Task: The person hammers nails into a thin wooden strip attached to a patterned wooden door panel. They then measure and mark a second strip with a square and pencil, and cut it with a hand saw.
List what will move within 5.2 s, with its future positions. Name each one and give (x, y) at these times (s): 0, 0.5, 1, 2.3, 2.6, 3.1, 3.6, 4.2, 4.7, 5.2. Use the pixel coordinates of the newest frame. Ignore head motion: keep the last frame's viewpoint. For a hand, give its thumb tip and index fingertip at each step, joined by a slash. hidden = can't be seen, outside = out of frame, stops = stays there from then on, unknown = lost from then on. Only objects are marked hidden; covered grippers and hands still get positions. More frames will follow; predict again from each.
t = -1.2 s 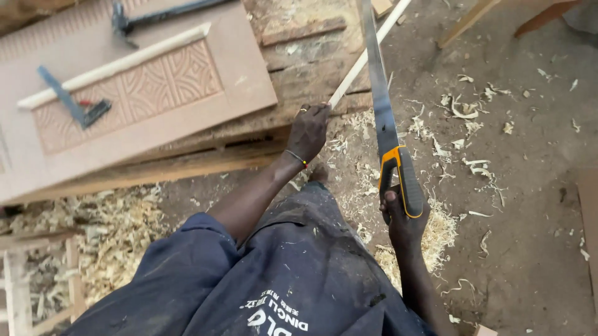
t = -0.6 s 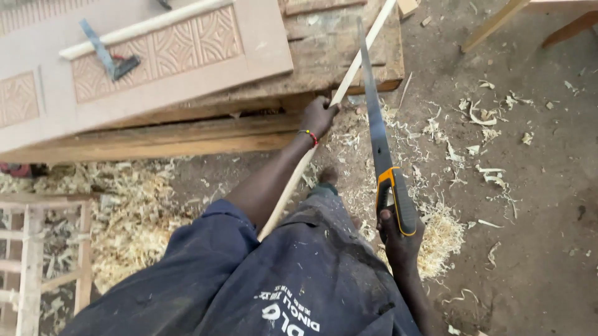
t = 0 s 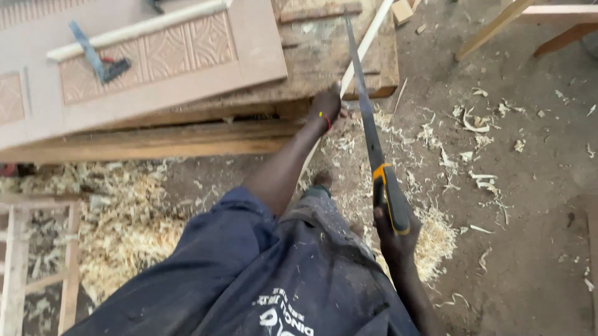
hand saw with orange and black handle: (374, 140) (370, 152) (368, 149) (374, 151) (373, 129) (368, 127) (364, 152) (354, 118) (359, 123) (358, 146)
long thin pale wooden strip: (346, 82) (352, 75) (356, 75) (359, 71) (362, 66) (361, 71) (355, 78) (357, 74) stops
right hand: (375, 207)/(379, 212) (388, 223)/(390, 215) (391, 222)/(397, 205) (403, 228)/(404, 231) (408, 207)/(410, 215) (387, 195)/(391, 200) (388, 213)/(392, 198) (377, 179)/(383, 169) (381, 189)/(386, 180) (387, 209)/(396, 191)

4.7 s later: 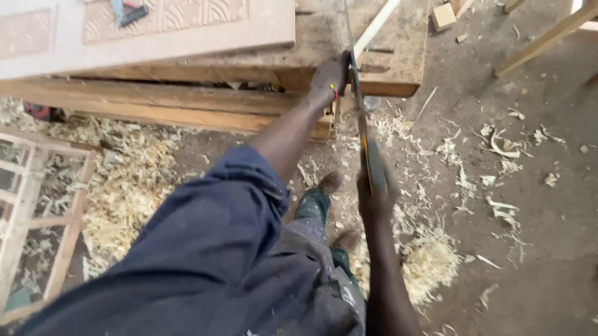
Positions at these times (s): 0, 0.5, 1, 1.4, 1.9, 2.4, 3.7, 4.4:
hand saw with orange and black handle: (362, 112) (356, 136) (360, 144) (364, 176) (364, 162) (365, 137) outside outside
long thin pale wooden strip: (362, 45) (358, 43) (358, 37) (356, 48) (355, 43) (335, 95) (134, 77) (140, 34)
left hand: (346, 43)/(349, 74) (348, 45)/(346, 73) (344, 45)/(348, 80) (343, 46)/(344, 77) (339, 49)/(341, 75) (338, 53)/(341, 79) (13, 23)/(40, 17) (25, 43)/(45, 45)
right hand: (360, 171)/(368, 163) (363, 194)/(378, 177) (365, 201)/(374, 191) (370, 234)/(378, 229) (364, 222)/(377, 208) (365, 211)/(373, 191) (269, 63)/(268, 45) outside

